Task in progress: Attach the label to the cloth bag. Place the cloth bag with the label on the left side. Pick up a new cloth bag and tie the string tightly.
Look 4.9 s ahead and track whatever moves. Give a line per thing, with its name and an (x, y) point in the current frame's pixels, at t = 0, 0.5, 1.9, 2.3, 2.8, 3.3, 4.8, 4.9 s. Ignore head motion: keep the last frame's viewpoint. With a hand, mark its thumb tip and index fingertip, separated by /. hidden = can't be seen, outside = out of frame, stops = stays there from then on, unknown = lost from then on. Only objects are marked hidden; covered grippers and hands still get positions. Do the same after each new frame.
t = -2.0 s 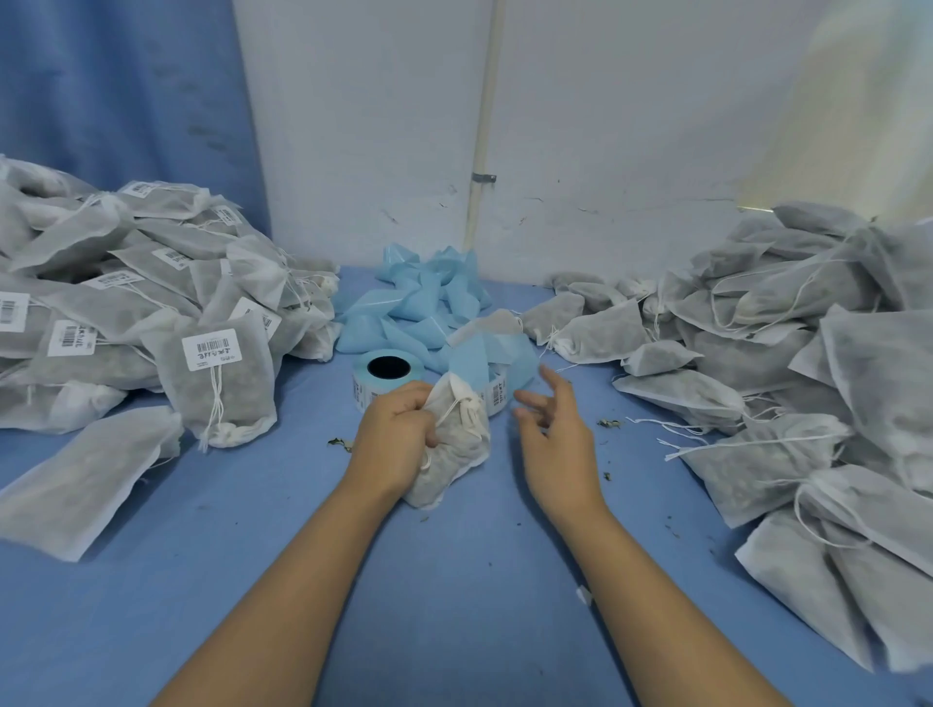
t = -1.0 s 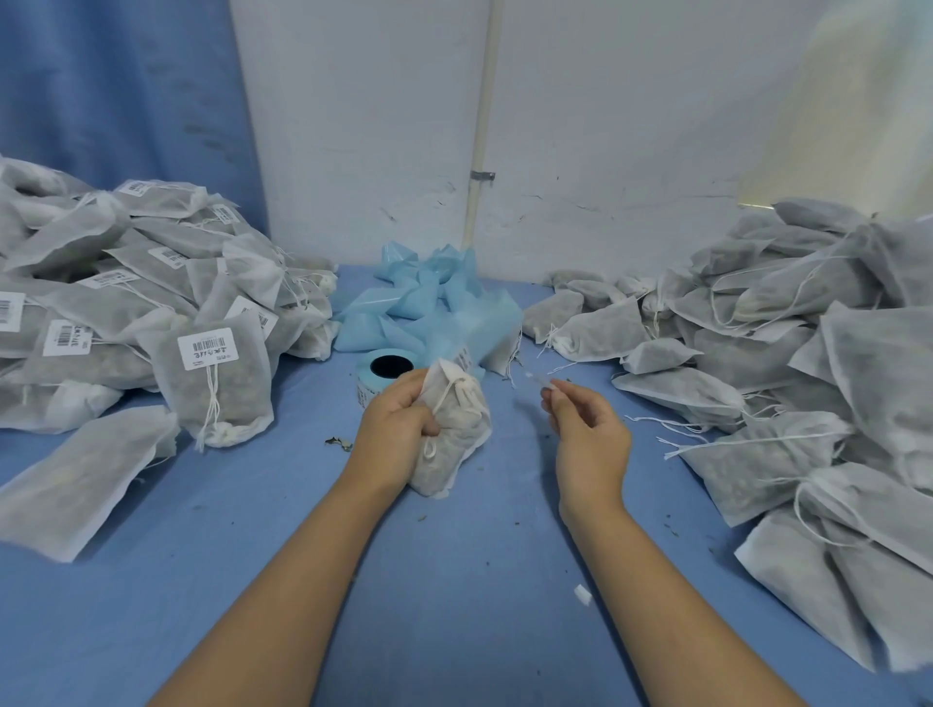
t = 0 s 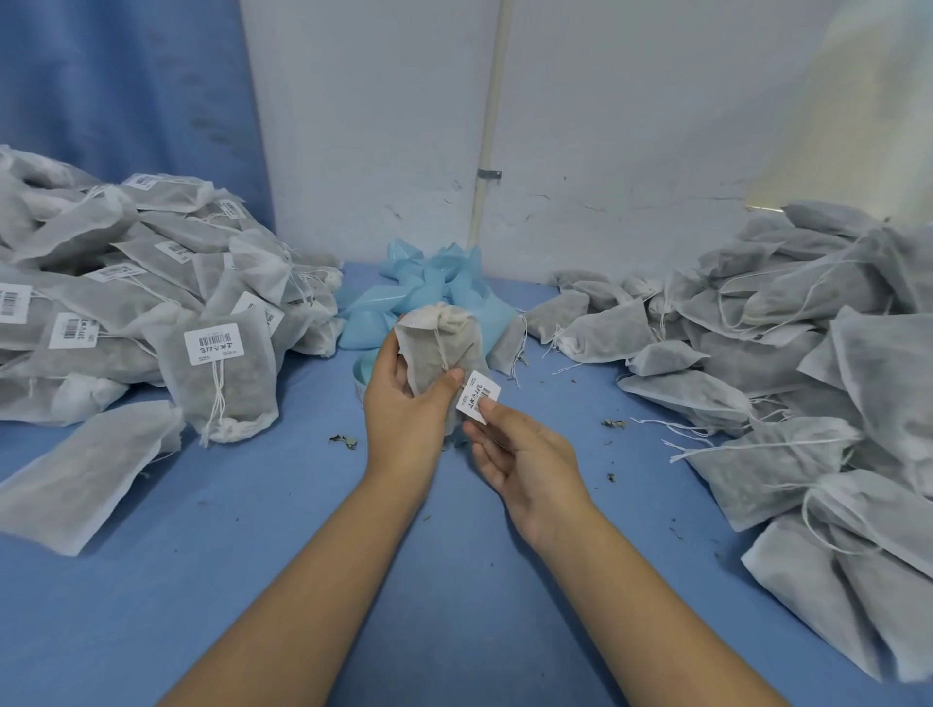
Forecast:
white drawstring cloth bag: (442, 357) (457, 371) (501, 362) (223, 153) hidden hidden hidden hidden
white drawstring cloth bag: (665, 359) (665, 359) (665, 359) (665, 359) (665, 359) (665, 359) (582, 358) (576, 367)
roll of barcode labels on blue backing: (366, 375) (366, 375) (366, 375) (366, 375) (366, 375) (366, 375) (397, 366) (397, 367)
white barcode label: (478, 396) (467, 417) (503, 393) hidden hidden hidden hidden hidden
left hand: (457, 373)/(435, 325) (463, 372)/(453, 342) (490, 374)/(495, 404) (421, 285)/(366, 266) (501, 348)/(520, 328) (496, 366)/(520, 351) (414, 399)/(417, 359) (417, 398)/(414, 360)
right hand: (478, 403)/(474, 406) (464, 407)/(484, 395) (520, 377)/(507, 396) (502, 395)/(503, 395) (607, 391)/(633, 357) (627, 382)/(640, 355) (567, 377)/(574, 382) (571, 374)/(575, 381)

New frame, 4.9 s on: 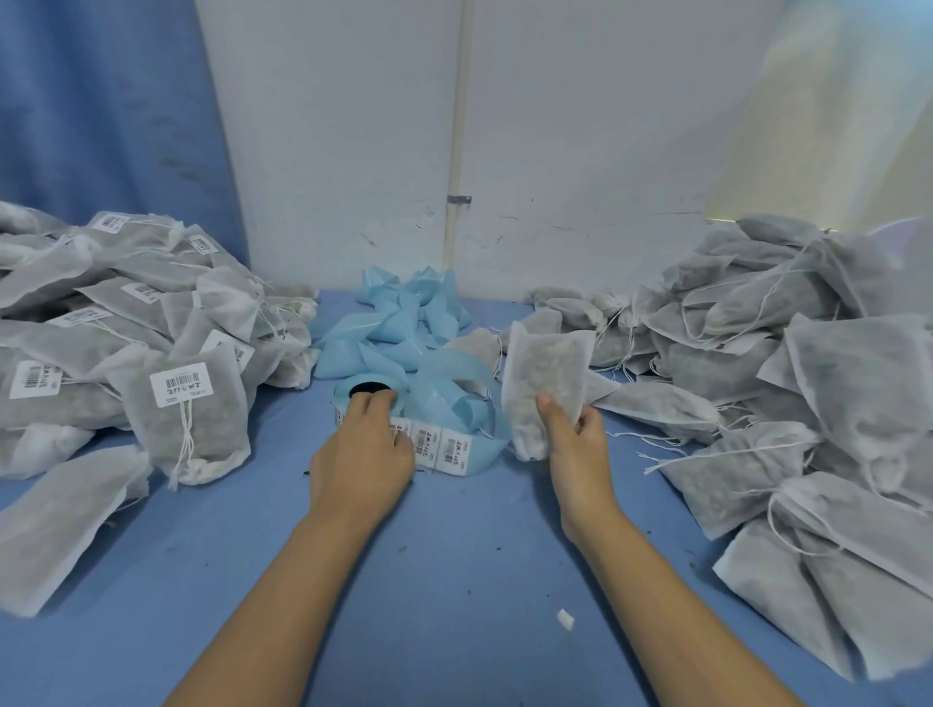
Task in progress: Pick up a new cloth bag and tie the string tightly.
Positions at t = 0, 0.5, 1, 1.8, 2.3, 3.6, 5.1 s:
white drawstring cloth bag: (545, 386) (529, 399) (493, 395) (485, 388) (486, 388) (487, 384) (482, 393)
roll of barcode labels on blue backing: (367, 398) (340, 407) (351, 415) stops
left hand: (392, 426)/(388, 388) (409, 411)/(404, 389) (493, 435)/(495, 444) (482, 448)/(505, 423) (483, 455)/(509, 430) (484, 432)/(487, 428) (466, 406)/(480, 416)
right hand: (542, 393)/(547, 399) (519, 398)/(503, 412) (507, 406)/(484, 420) (485, 436)/(477, 449) (496, 438)/(489, 438) (518, 420)/(512, 433) (485, 427)/(483, 418)

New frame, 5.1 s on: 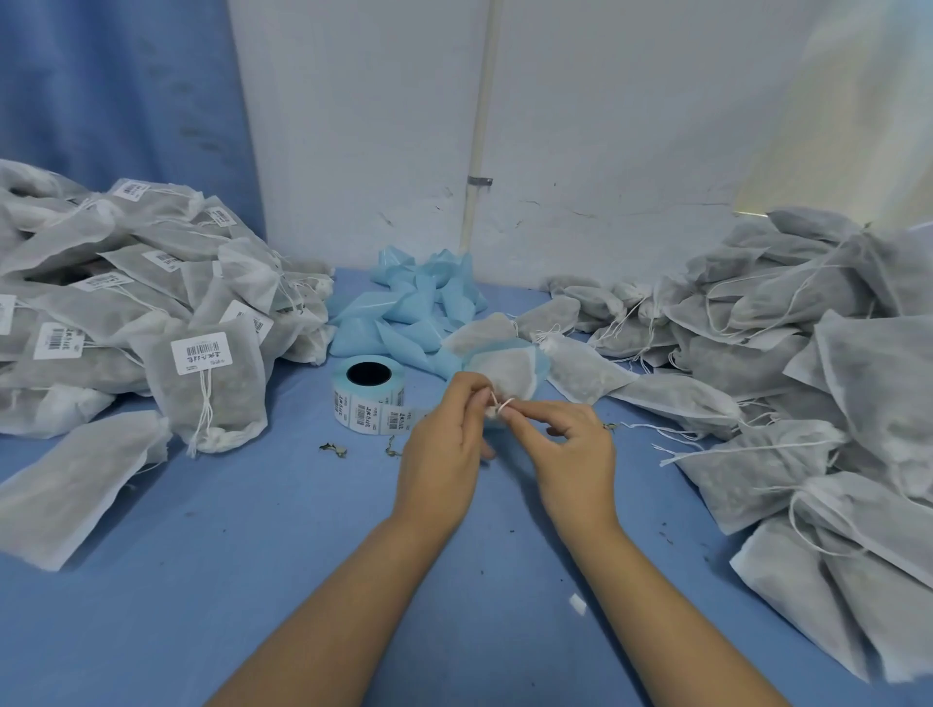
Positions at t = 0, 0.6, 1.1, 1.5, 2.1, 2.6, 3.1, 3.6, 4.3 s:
white drawstring cloth bag: (503, 375) (513, 375) (515, 382) (511, 381) (509, 379) (491, 343) (494, 333) (501, 349) (456, 354)
left hand: (485, 388)/(499, 398) (485, 396)/(499, 397) (485, 399)/(500, 400) (483, 398)/(501, 393) (487, 420)/(499, 366) (451, 357)/(464, 317) (433, 334)/(462, 278) (483, 354)/(469, 280) (454, 344)/(445, 322)
right hand: (503, 410)/(502, 400) (496, 415)/(498, 422) (505, 407)/(495, 407) (506, 420)/(499, 421) (493, 432)/(488, 412) (493, 409)/(498, 400) (503, 373)/(504, 374) (516, 379)/(519, 374) (487, 406)/(504, 399)

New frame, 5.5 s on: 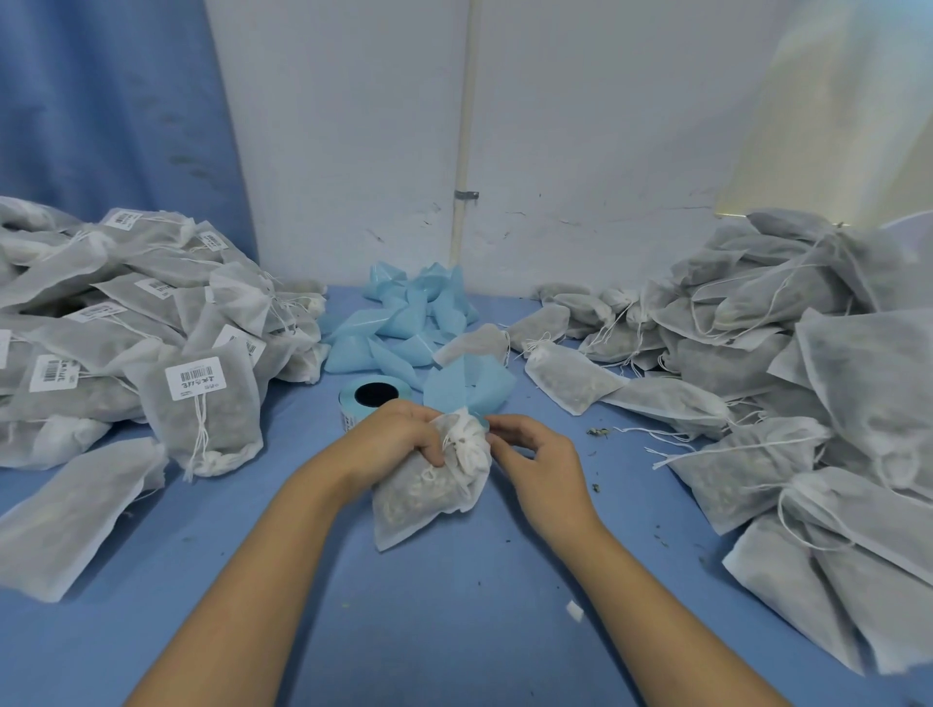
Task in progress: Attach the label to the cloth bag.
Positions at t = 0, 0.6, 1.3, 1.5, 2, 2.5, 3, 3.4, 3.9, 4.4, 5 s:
white drawstring cloth bag: (432, 478) (428, 441) (447, 410) (451, 409) (448, 376) (444, 370) (458, 367) (459, 378) (505, 377) (505, 375) (60, 206)
white barcode label: hidden (511, 415) (497, 424) (478, 433) (495, 387) (469, 398) (471, 399) (461, 414) (497, 402) (498, 398) (33, 182)
left hand: (439, 464)/(450, 460) (421, 424)/(427, 413) (445, 398)/(449, 371) (451, 399)/(454, 368) (453, 367)/(435, 342) (456, 363)/(438, 337) (466, 362)/(447, 338) (463, 369)/(443, 347) (499, 383)/(502, 383) (488, 390)/(498, 399) (384, 297)/(379, 271)
right hand: (483, 436)/(476, 420) (533, 411)/(526, 406) (515, 415)/(524, 378) (493, 422)/(503, 369) (509, 395)/(520, 374) (476, 417)/(482, 403) (450, 427)/(446, 430) (472, 408)/(514, 391) (506, 391)/(508, 387) (514, 386)/(510, 386) (509, 407)/(509, 404)

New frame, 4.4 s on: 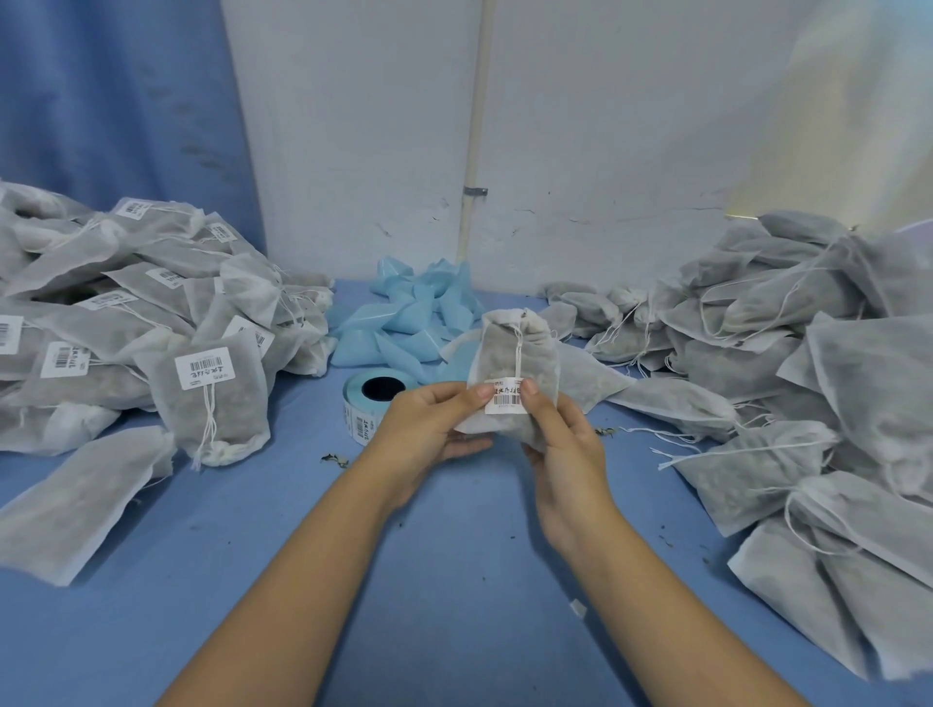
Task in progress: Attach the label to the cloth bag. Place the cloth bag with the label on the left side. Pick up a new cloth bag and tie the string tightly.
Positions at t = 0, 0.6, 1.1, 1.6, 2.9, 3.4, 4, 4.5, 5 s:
white drawstring cloth bag: (513, 372) (77, 194) (62, 271) stops
white drawstring cloth bag: (589, 376) (589, 376) (589, 376) (572, 369) (564, 348) (564, 381) (552, 388) (549, 399) (565, 399)
white barcode label: (506, 395) (51, 168) hidden hidden hidden hidden hidden hidden hidden
left hand: (496, 386)/(505, 396) (395, 291)/(389, 265) (455, 339)/(475, 328) (460, 365)/(483, 354) (472, 364)/(463, 335) (421, 417)/(427, 379) (498, 423)/(510, 437) (500, 438)/(521, 409) (505, 450)/(530, 421)
right hand: (522, 383)/(518, 383) (516, 404)/(516, 401) (581, 391)/(582, 378) (582, 399)/(572, 391) (534, 384)/(546, 371) (548, 395)/(547, 406) (533, 407)/(518, 411) (506, 424)/(496, 430) (536, 419)/(528, 409)

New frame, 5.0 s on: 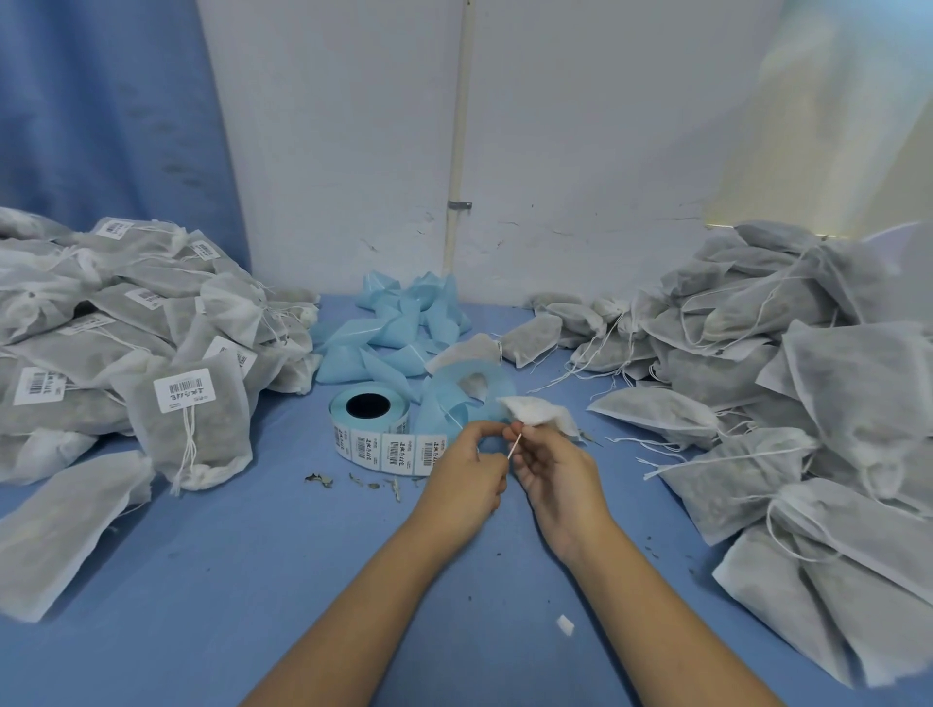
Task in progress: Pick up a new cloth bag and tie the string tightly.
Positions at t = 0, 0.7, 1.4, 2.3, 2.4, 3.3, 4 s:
white drawstring cloth bag: (541, 417) (535, 413) (516, 409) (515, 427) (515, 422) (516, 422) (507, 428)
left hand: (491, 464)/(515, 435) (490, 438)/(488, 439) (506, 452)/(511, 447) (473, 424)/(482, 438) (479, 428)/(491, 431) (484, 432)/(491, 444) (474, 439)/(479, 454)
right hand: (521, 432)/(512, 423) (524, 431)/(524, 449) (521, 434)/(507, 411) (486, 450)/(478, 452) (484, 451)/(481, 453) (510, 429)/(503, 432) (532, 420)/(536, 430)

